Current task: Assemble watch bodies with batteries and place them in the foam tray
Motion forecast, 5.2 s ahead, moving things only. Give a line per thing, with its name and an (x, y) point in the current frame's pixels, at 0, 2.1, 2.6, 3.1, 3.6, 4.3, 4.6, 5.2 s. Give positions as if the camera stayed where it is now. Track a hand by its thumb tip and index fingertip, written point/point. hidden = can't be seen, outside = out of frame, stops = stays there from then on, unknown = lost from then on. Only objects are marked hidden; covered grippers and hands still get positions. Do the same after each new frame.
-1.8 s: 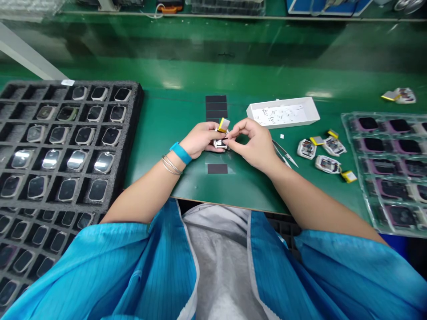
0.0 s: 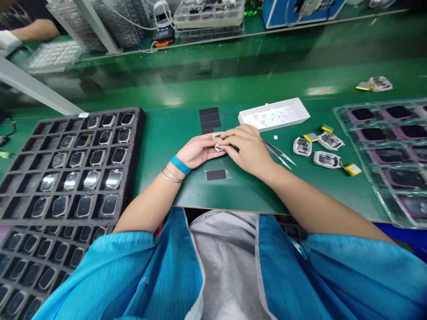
white watch body with yellow-edged battery: (380, 84) (380, 84) (324, 90) (259, 96) (218, 127) stops
right hand: (222, 145)/(218, 148) (263, 95)/(261, 90) unknown

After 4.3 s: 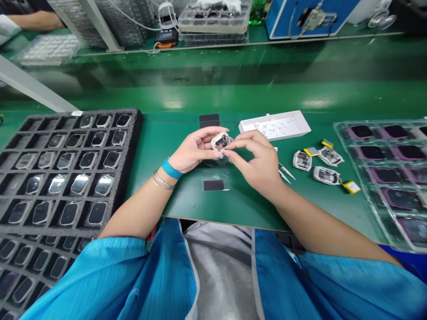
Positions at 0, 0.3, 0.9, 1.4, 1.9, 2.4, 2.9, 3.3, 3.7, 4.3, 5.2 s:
white watch body with yellow-edged battery: (221, 143) (223, 143) (221, 142) (222, 146) (223, 148) (219, 148) (216, 151) (216, 147) (213, 143) (225, 158) (207, 175)
left hand: (225, 157)/(226, 132) (226, 156)/(226, 132) (222, 150)/(223, 129) (226, 158)/(223, 133) (228, 161)/(225, 136) (216, 155)/(223, 133) (210, 156)/(220, 130) (210, 154)/(220, 128) (213, 144)/(215, 124) (227, 163)/(228, 147) (215, 173)/(220, 166)
right hand: (227, 150)/(225, 150) (228, 150)/(227, 151) (273, 119)/(272, 122) (233, 147)/(232, 147) (235, 148)/(230, 151) (237, 145)/(235, 147) (238, 150)/(232, 148) (211, 175)/(231, 161) (229, 156)/(232, 154) (236, 151)/(235, 146) (225, 178)/(222, 178)

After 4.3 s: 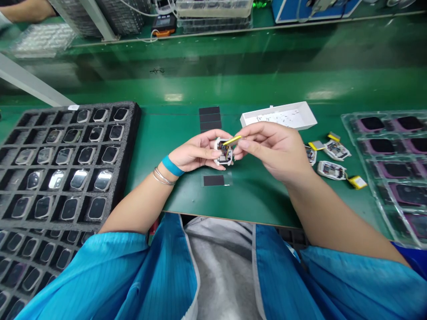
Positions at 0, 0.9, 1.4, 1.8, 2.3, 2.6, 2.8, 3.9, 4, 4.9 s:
white watch body with yellow-edged battery: (224, 152) (209, 167) (208, 172) (206, 175) (210, 152) (214, 146) (214, 149) (215, 149) (217, 151) (214, 141)
small black adhesive pad: hidden (224, 176) (222, 175) (222, 173) (238, 141) (220, 146) (219, 150) (219, 152) (222, 151) hidden
left hand: (227, 158)/(228, 140) (214, 168)/(220, 161) (217, 175)/(218, 168) (216, 176)/(218, 171) (222, 152)/(221, 143) (219, 140)/(218, 135) (220, 143)/(220, 139) (228, 151)/(224, 138) (229, 153)/(224, 139) (214, 136)/(222, 131)
right hand: (236, 145)/(235, 140) (225, 173)/(222, 173) (222, 173)/(221, 177) (222, 177)/(221, 178) (240, 133)/(245, 139) (215, 144)/(228, 138) (214, 147)/(226, 140) (215, 143)/(219, 128) (218, 138)/(218, 133) (215, 141)/(211, 142)

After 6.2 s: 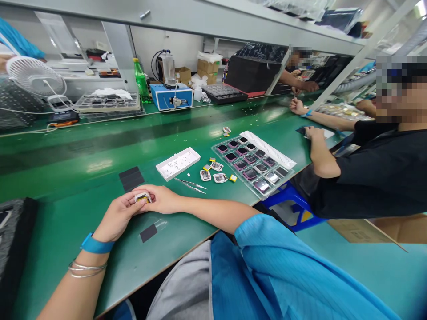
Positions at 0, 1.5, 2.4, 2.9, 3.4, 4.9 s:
white watch body with yellow-edged battery: (142, 197) (127, 189) (23, 177) hidden hidden hidden
left hand: (151, 199)/(150, 194) (125, 187)/(129, 179) (37, 178)/(12, 176) outside unknown
right hand: (134, 211)/(129, 192) (138, 200)/(141, 178) (132, 209)/(141, 191) (138, 206)/(135, 202) (138, 211)/(132, 208) (136, 214)/(129, 202)

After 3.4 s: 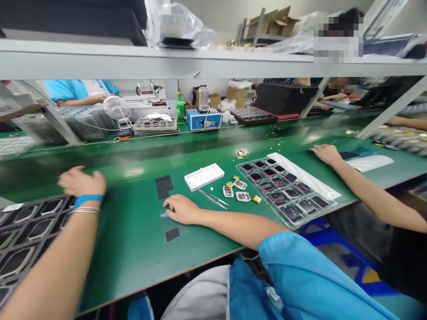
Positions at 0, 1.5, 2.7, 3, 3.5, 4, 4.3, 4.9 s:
white watch body with yellow-edged battery: (242, 153) (242, 153) (242, 153) (242, 153) (242, 153) (242, 153) (242, 153) (218, 161)
right hand: (167, 212)/(163, 209) (165, 214)/(161, 203) (164, 212)/(161, 201) (164, 212)/(161, 201) (164, 212)/(161, 201) (164, 212)/(162, 202) (167, 203)/(162, 195) (213, 156)/(216, 155)

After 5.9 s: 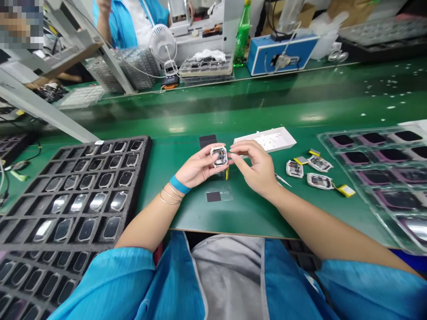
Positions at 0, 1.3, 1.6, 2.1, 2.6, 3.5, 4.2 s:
white watch body with yellow-edged battery: (219, 156) (221, 160) (221, 159) (222, 159) (223, 158) (223, 164) (221, 166)
left hand: (220, 155)/(224, 147) (224, 173)/(219, 151) (224, 172)/(219, 151) (226, 173)/(217, 152) (228, 174)/(216, 151) (219, 166)/(220, 150) (223, 168)/(224, 155)
right hand: (231, 155)/(230, 154) (224, 163)/(222, 165) (223, 162)/(222, 165) (225, 164)/(224, 165) (226, 163)/(223, 167) (228, 158)/(226, 148) (225, 161)/(223, 154)

